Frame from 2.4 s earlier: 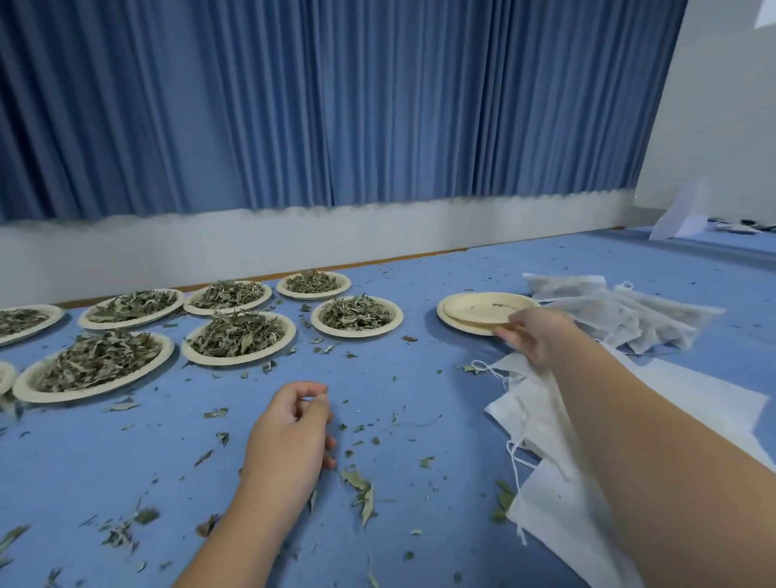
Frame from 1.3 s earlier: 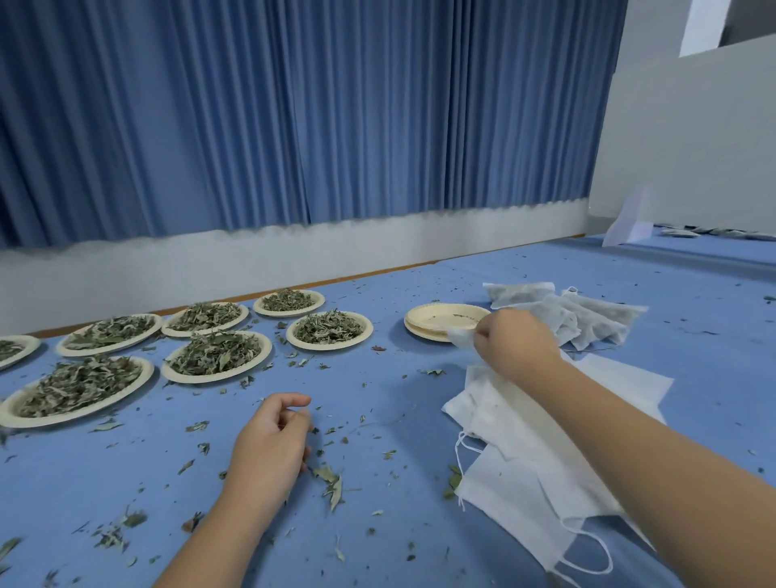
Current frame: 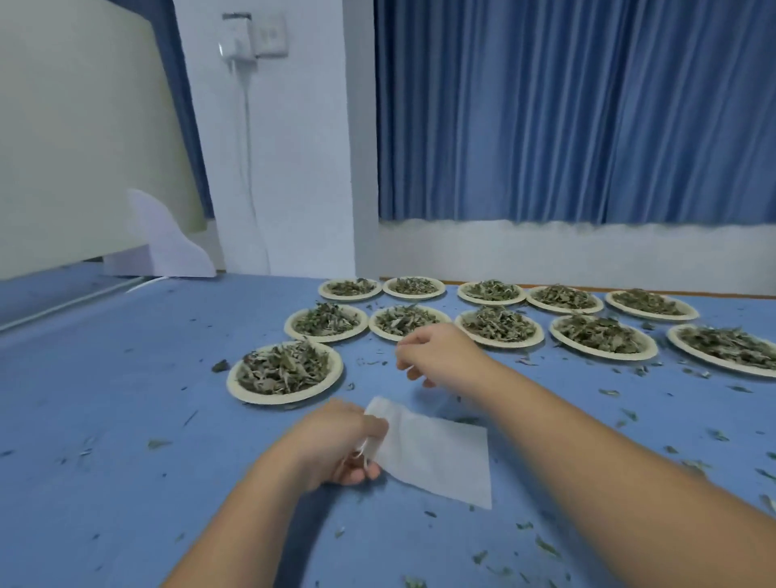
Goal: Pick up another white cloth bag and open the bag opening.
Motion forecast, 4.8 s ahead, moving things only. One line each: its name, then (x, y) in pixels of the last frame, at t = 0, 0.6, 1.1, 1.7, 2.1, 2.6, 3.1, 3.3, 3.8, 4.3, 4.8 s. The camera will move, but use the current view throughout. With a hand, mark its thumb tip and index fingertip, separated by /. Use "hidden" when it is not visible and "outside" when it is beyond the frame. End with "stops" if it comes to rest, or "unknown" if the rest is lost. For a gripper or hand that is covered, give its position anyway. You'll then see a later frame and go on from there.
white cloth drawstring bag: (430, 451) (386, 452) (424, 454) (413, 436) (408, 397) (489, 372) (476, 382) (480, 386) (478, 386) (475, 386) (497, 387)
paper plate of dried herbs: (285, 372) (278, 373) (362, 338) (561, 462) (578, 487) (586, 495) stops
left hand: (381, 432)/(379, 442) (366, 428)/(376, 435) (369, 424)/(370, 432) (377, 392)/(360, 412) (374, 349)/(376, 377) (484, 374)/(468, 396) (484, 388)/(474, 403) (496, 393)/(480, 403) (462, 380)/(467, 394) (444, 376)/(461, 379) (483, 374)/(496, 368)
right hand: (402, 356)/(397, 363) (329, 369)/(333, 373) (417, 341)/(418, 339) (619, 452)/(621, 459) (637, 459)/(644, 471) (614, 382)/(613, 402) (493, 380)/(490, 355) (499, 383)/(489, 380) (509, 373)/(494, 362) (500, 383)/(481, 360) (512, 391)/(499, 369)

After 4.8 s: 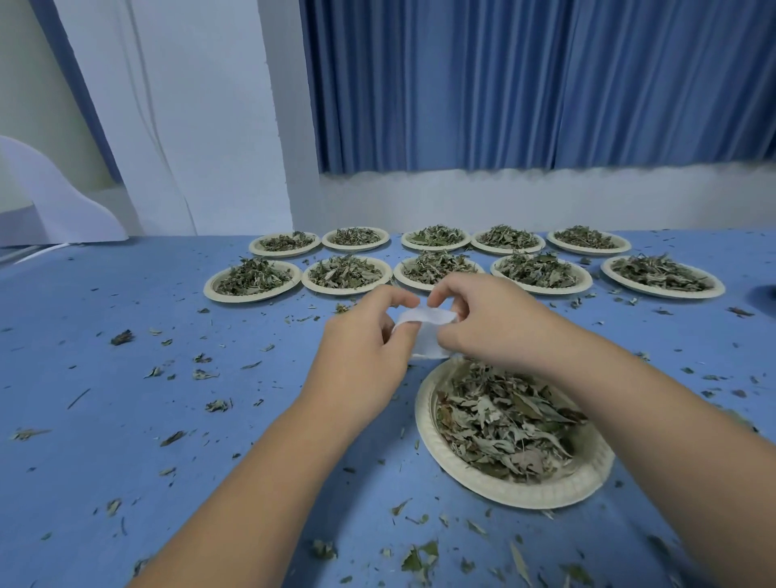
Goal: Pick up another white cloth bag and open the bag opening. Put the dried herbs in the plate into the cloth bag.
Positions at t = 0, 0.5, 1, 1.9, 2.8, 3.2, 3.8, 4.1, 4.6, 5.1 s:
white cloth drawstring bag: (426, 330) (427, 333) (431, 354) (437, 354) (460, 357) (458, 354) (453, 347) (462, 351) (454, 358) (466, 361)
handful of dried herbs: hidden hidden (479, 433) (502, 408) (494, 368) (496, 370) (481, 375) (499, 369) (483, 370) (484, 363)
left hand: (408, 317)/(421, 308) (404, 311)/(411, 316) (413, 327)/(417, 337) (417, 335)/(429, 342) (446, 344)/(460, 350) (462, 350)/(477, 359) (462, 342)/(473, 352) (469, 347)/(480, 359) (452, 335)/(461, 347) (465, 335)/(475, 353)
right hand: (440, 332)/(426, 310) (464, 417)/(445, 372) (459, 451)/(429, 402) (475, 412)/(456, 403) (486, 351)/(482, 345) (468, 362)/(466, 356) (476, 368)/(471, 360) (466, 367)/(481, 367) (458, 419)/(473, 328) (490, 367)/(481, 361)

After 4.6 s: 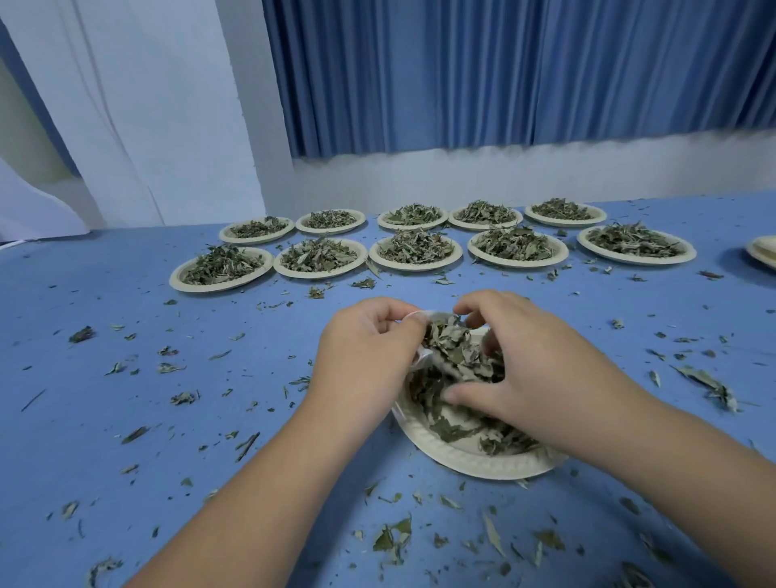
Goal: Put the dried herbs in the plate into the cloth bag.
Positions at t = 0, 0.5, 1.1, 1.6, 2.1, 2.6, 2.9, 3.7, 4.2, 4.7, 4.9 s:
white cloth drawstring bag: (424, 333) (435, 335) (433, 343) (442, 359) (436, 345) (434, 329) (434, 327) (423, 318) (423, 321) (428, 328) (434, 335)
handful of dried herbs: (453, 343) (455, 336) (455, 333) (447, 340) (443, 336) (436, 327) (431, 321) (416, 317) (416, 320) (420, 324) (426, 328)
handful of dried herbs: hidden hidden hidden hidden hidden hidden hidden hidden (508, 387) (505, 363) (504, 336)
left hand: (421, 310)/(431, 322) (433, 309)/(444, 327) (427, 312)/(443, 326) (434, 308)/(449, 323) (427, 302)/(443, 316) (425, 296)/(442, 305) (409, 290)/(426, 301) (394, 287)/(410, 297) (398, 291)/(412, 302) (405, 300)/(421, 314) (415, 305)/(429, 319)
right hand: (430, 394)/(442, 302) (461, 340)/(452, 335) (435, 340)/(427, 328) (451, 333)/(439, 328) (445, 340)/(418, 332) (442, 368)/(435, 365) (467, 333)/(437, 318) (476, 426)/(440, 360) (475, 398)/(451, 376) (482, 370)/(475, 363) (492, 340)/(484, 332)

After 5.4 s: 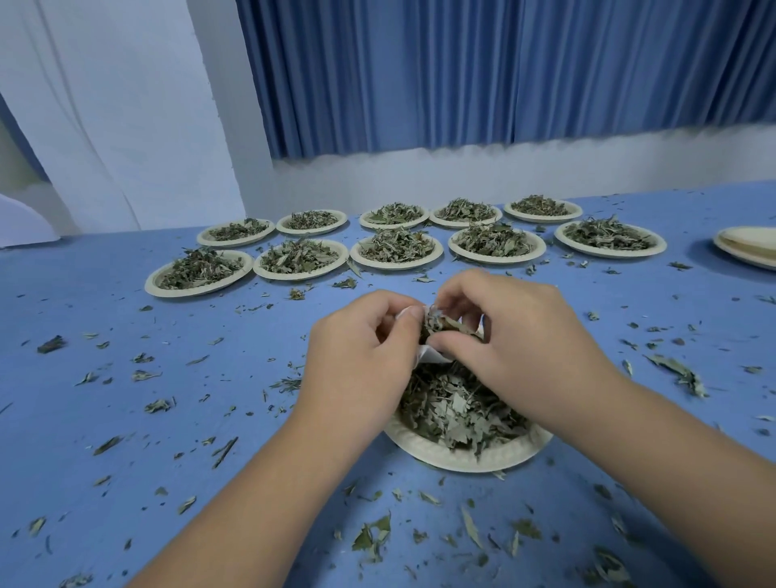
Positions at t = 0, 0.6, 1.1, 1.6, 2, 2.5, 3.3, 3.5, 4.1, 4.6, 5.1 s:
white cloth drawstring bag: (428, 347) (420, 349) (408, 324) (413, 333) (403, 334) (398, 321) (405, 326) (406, 326) (393, 315) (425, 336) (432, 341)
handful of dried herbs: (445, 324) (424, 329) (433, 319) (420, 319) (406, 317) (389, 315) hidden hidden hidden hidden hidden
handful of dried herbs: hidden hidden hidden hidden hidden hidden (469, 406) (464, 405) (481, 380) (475, 335) (447, 338)
left hand: (415, 305)/(431, 319) (405, 303)/(420, 315) (383, 292)/(397, 302) (402, 296)/(417, 308) (393, 294)/(411, 304) (369, 288)/(384, 295) (376, 291)/(391, 297) (378, 290)/(394, 297) (364, 281)/(377, 289) (407, 301)/(423, 314) (419, 307)/(433, 319)
right hand: (427, 337)/(435, 316) (423, 335)/(414, 321) (435, 335)/(447, 300) (422, 325)/(411, 311) (408, 329)/(390, 338) (485, 390)/(463, 369) (447, 420)/(439, 392) (439, 424)/(448, 404) (457, 382)/(452, 380) (475, 332)/(463, 312) (444, 324)/(452, 345)

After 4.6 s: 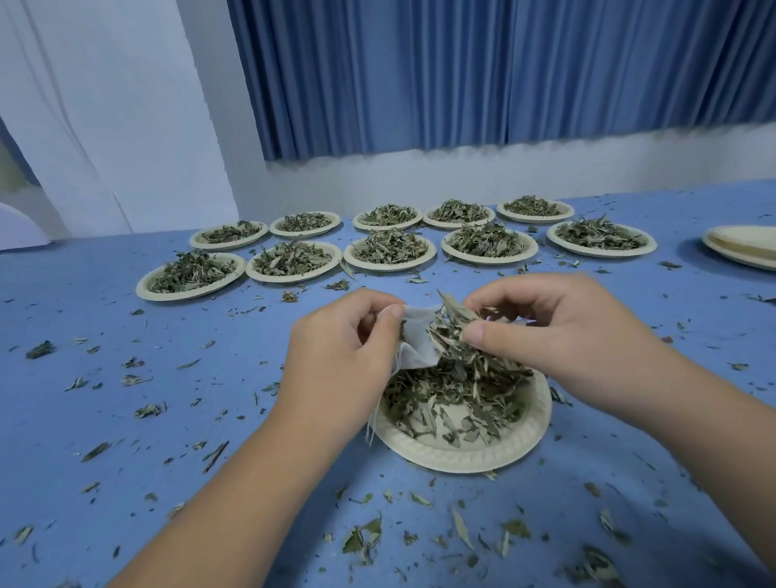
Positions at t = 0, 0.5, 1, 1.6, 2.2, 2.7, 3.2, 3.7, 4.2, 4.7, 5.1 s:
white cloth drawstring bag: (415, 337) (423, 342) (415, 356) (408, 344) (405, 343) (393, 330) (409, 341) (402, 332) (411, 341) (413, 342) (401, 322)
handful of dried herbs: (463, 336) (437, 339) (434, 338) (414, 332) (434, 326) (408, 321) (410, 324) (407, 318) (403, 318) stops
left hand: (397, 303)/(412, 316) (409, 308)/(423, 320) (408, 313)/(423, 325) (394, 300)/(410, 312) (394, 304)/(414, 322) (373, 299)/(387, 307) (394, 300)/(412, 311) (384, 290)/(402, 301) (400, 299)/(419, 306) (399, 299)/(423, 310) (371, 287)/(390, 296)
right hand: (463, 332)/(452, 313) (434, 325)/(442, 346) (409, 329)/(413, 323) (406, 338)/(388, 326) (402, 331)/(397, 332) (414, 347)/(426, 278) (413, 324)/(408, 321) (408, 312)/(402, 281) (403, 316)/(414, 327) (394, 315)/(407, 319) (464, 387)/(447, 338)

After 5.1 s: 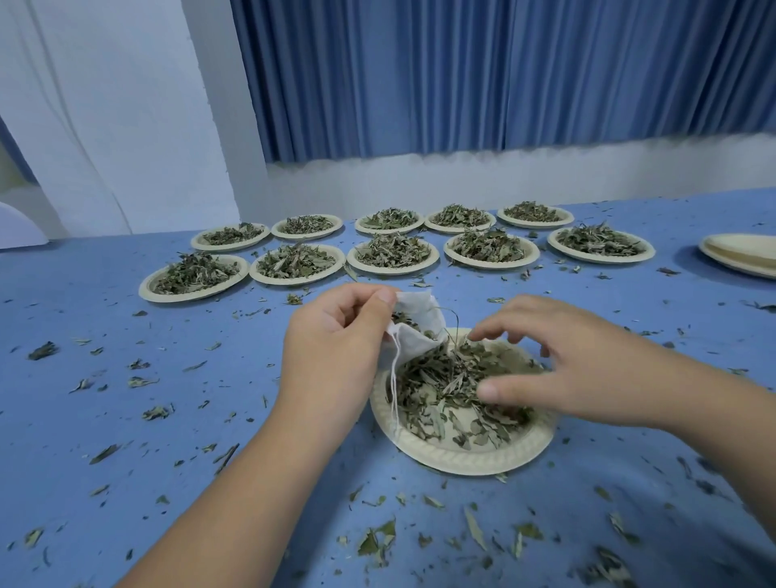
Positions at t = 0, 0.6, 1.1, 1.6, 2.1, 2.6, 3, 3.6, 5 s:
white cloth drawstring bag: (413, 326) (410, 324) (408, 324) (400, 322) (396, 318) (415, 330) (439, 352) (428, 350) (412, 328)
handful of dried herbs: hidden (503, 395) (492, 404) (486, 405) (503, 374) (500, 354) (472, 353) (454, 332) (414, 321)
left hand: (384, 291)/(402, 300) (379, 286)/(399, 294) (376, 283)/(396, 295) (369, 280)/(390, 289) (365, 278)/(383, 291) (389, 292)/(405, 304) (435, 316)/(454, 328) (426, 310)/(448, 324) (384, 291)/(405, 303)
right hand: (478, 391)/(457, 342) (470, 421)/(446, 367) (465, 432)/(464, 402) (483, 397)/(485, 411) (491, 373)/(476, 363) (495, 344)/(491, 332) (468, 350)/(454, 345) (429, 341)/(426, 318) (426, 300)/(417, 286)

